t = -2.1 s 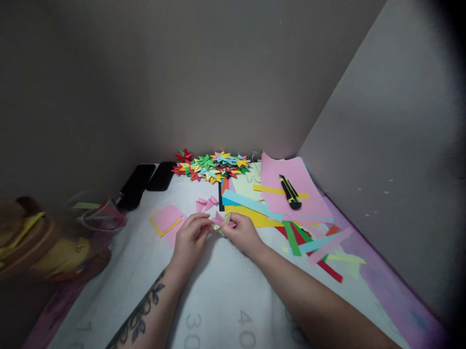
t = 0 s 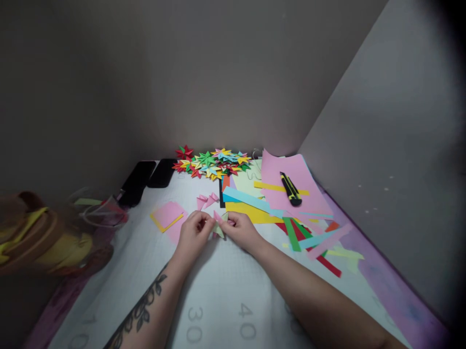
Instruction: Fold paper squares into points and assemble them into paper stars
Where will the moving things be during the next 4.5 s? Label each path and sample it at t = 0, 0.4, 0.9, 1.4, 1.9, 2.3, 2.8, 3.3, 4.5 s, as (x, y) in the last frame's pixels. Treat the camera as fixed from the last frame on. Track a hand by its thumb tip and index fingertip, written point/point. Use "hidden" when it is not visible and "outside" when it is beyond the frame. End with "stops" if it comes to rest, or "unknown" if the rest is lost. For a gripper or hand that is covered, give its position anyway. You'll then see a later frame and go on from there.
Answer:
pink and pale green paper star: (219, 222) (219, 223) (222, 223) (216, 221) (219, 220) (218, 218) (233, 204) (235, 204) (222, 217)
folded pink paper point: (202, 201) (202, 201) (202, 201) (202, 201) (202, 201) (202, 201) (202, 201) (203, 199) (217, 228)
left hand: (212, 219)/(211, 226) (215, 219)/(211, 224) (215, 222)/(210, 216) (212, 220)/(203, 210) (217, 222)/(208, 211) (218, 223)/(208, 213) (198, 201)/(197, 205) (203, 202)/(199, 194) (216, 224)/(213, 225)
right hand: (220, 222)/(228, 231) (220, 223)/(224, 231) (220, 223)/(221, 227) (221, 216)/(224, 219) (219, 221)/(229, 226) (218, 222)/(222, 225) (234, 203)/(234, 208) (236, 203)/(235, 208) (222, 218)/(227, 224)

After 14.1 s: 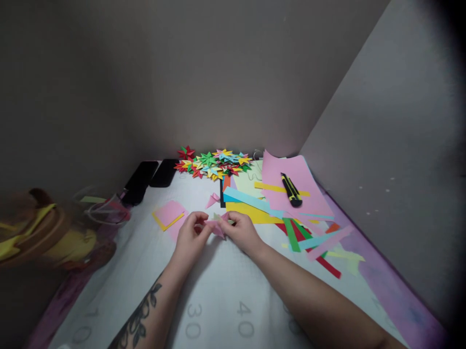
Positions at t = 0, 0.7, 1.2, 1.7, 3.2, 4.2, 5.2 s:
folded pink paper point: (213, 200) (213, 200) (213, 200) (213, 200) (218, 213) (217, 215) (216, 218)
left hand: (212, 222)/(209, 219) (214, 224)/(210, 217) (215, 231)/(208, 220) (219, 228)/(210, 220) (218, 215)/(213, 217) (213, 213)/(210, 214) (213, 214)/(210, 219)
right hand: (219, 220)/(222, 228) (217, 224)/(220, 227) (217, 226)/(221, 229) (218, 224)/(225, 229) (227, 212)/(235, 219) (226, 215)/(232, 221) (225, 218)/(234, 223)

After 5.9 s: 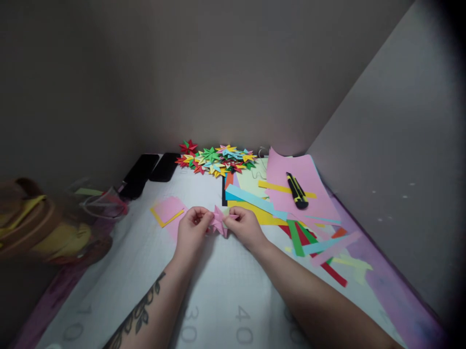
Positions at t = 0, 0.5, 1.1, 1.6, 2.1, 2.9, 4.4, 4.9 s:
left hand: (213, 213)/(210, 215) (219, 216)/(211, 211) (218, 217)/(210, 212) (214, 219)/(214, 218) (212, 218)/(215, 218) (208, 217)/(209, 219) stops

